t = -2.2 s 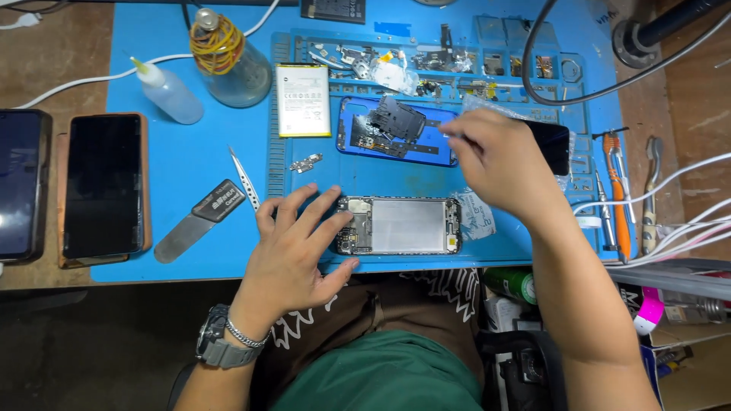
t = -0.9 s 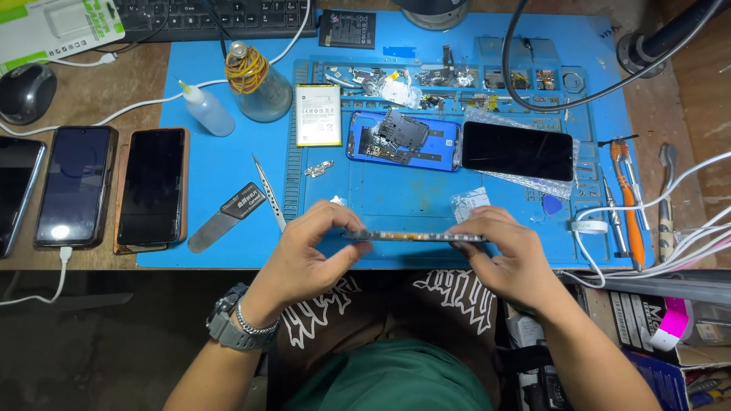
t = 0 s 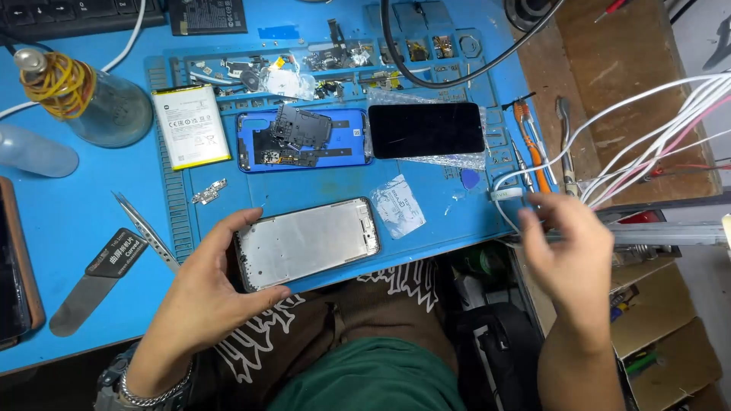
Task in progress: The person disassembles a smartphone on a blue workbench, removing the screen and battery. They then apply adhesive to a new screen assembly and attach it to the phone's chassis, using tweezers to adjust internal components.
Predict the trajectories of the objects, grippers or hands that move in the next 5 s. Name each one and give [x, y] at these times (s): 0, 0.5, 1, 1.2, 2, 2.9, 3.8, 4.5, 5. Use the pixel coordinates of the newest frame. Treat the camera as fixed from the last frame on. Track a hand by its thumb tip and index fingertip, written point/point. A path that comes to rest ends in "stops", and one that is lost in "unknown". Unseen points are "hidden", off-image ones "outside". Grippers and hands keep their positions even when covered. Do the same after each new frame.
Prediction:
phone chassis with silver plate: [307, 243] [306, 247] [306, 251] [314, 261] [282, 278] [295, 277] [288, 252] [288, 252] [294, 246]
metal tweezers: [146, 232] [146, 232] [146, 232] [146, 232] [258, 173] [384, 260] [377, 255] [368, 231] [340, 250]
left hand: [286, 291]/[260, 213] [287, 295]/[258, 229] [291, 300]/[259, 229] [304, 315]/[266, 244] [274, 333]/[232, 265] [304, 331]/[241, 280] [283, 306]/[240, 246] [282, 307]/[241, 245] [284, 303]/[248, 218]
right hand: [525, 214]/[527, 200] [562, 184]/[559, 173] [537, 195]/[536, 185] [448, 228]/[446, 224] [280, 216]/[294, 214] [404, 286]/[390, 261] [394, 287]/[382, 258] [379, 253]/[373, 226] [350, 256]/[332, 245]

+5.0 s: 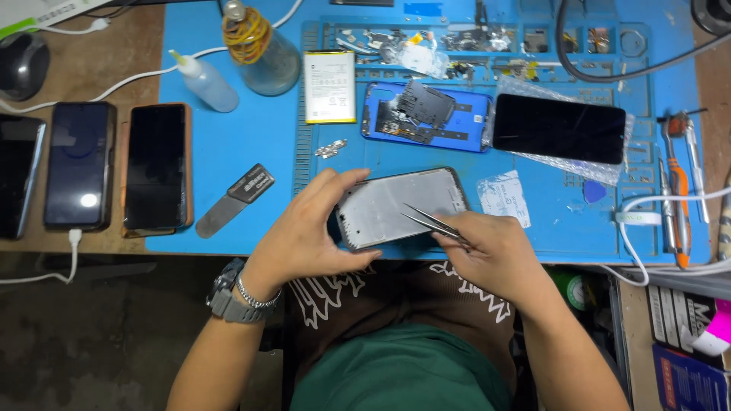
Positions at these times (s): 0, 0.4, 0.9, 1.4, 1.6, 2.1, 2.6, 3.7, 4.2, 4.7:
phone chassis with silver plate: [402, 208] [402, 194] [536, 121] [538, 127] [532, 134] [494, 199] [484, 205] [522, 180] [546, 194] [523, 199]
metal tweezers: [437, 226] [459, 215] [585, 173] [592, 178] [591, 196] [555, 253] [537, 260] [590, 196] [618, 213] [602, 222]
phone motherboard: hidden hidden [363, 227] [338, 222] [334, 208] [314, 203] [305, 188] [296, 183] [287, 132] [325, 105]
left hand: [380, 257]/[369, 172] [350, 209]/[351, 154] [358, 216]/[362, 186] [338, 210]/[337, 176] [330, 197]/[330, 173] [314, 178]/[324, 168] [315, 170]/[329, 181] [283, 211]/[288, 154] [269, 152]/[275, 104] [314, 129]/[313, 91]
right hand: [446, 235]/[433, 218] [451, 215]/[448, 227] [520, 192]/[536, 203] [527, 194]/[539, 203] [520, 200]/[526, 218] [523, 244]/[534, 252] [510, 247]/[526, 273] [543, 226]/[546, 231] [561, 242]/[567, 244] [542, 244]/[548, 245]

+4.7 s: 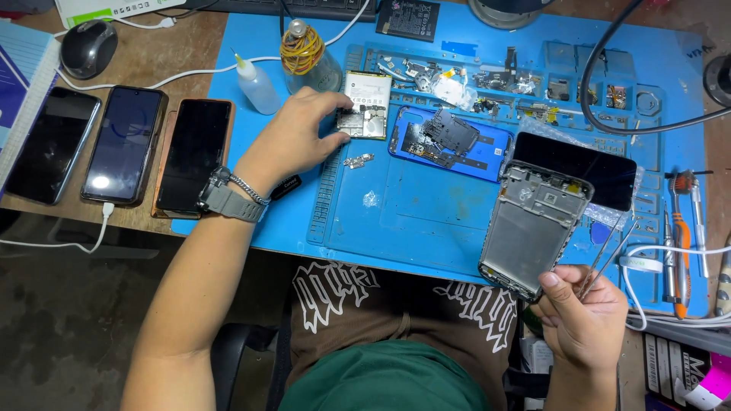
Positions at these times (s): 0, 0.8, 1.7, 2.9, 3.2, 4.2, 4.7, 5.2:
phone chassis with silver plate: [535, 231] [437, 225] [409, 265] [403, 256] [405, 257] [428, 242] [419, 247] [404, 242]
metal tweezers: [608, 260] [506, 265] [472, 278] [472, 268] [479, 274] [668, 247] [668, 237] [648, 255]
left hand: [347, 140]/[351, 106] [397, 255]/[402, 198] [437, 300]/[395, 245] [428, 292]/[388, 237] [429, 293]/[391, 232] [456, 288]/[429, 179] [423, 294]/[379, 200] [381, 279]/[362, 200]
right hand: [548, 276]/[555, 277] [501, 282]/[506, 270] [490, 317]/[485, 280] [497, 306]/[484, 267] [494, 304]/[493, 275] [667, 273]/[671, 290] [657, 259]/[656, 270] [719, 252]/[715, 221]

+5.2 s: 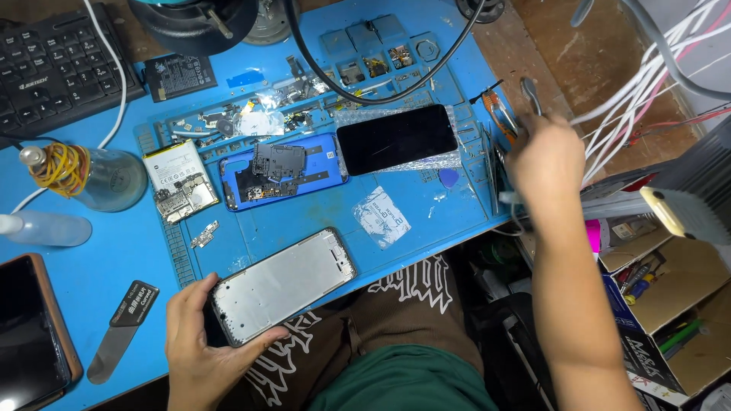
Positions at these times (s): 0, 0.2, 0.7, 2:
phone chassis with silver plate: [282, 285] [286, 283] [290, 282] [212, 341]
silver craft knife: [509, 112] [505, 108] [509, 74] [335, 294]
left hand: [279, 333]/[214, 274] [281, 332]/[223, 270] [284, 327]/[233, 274] [250, 364]/[165, 346]
right hand: [532, 142]/[518, 118] [528, 146]/[525, 145] [508, 98]/[523, 84] [362, 310]/[344, 297]

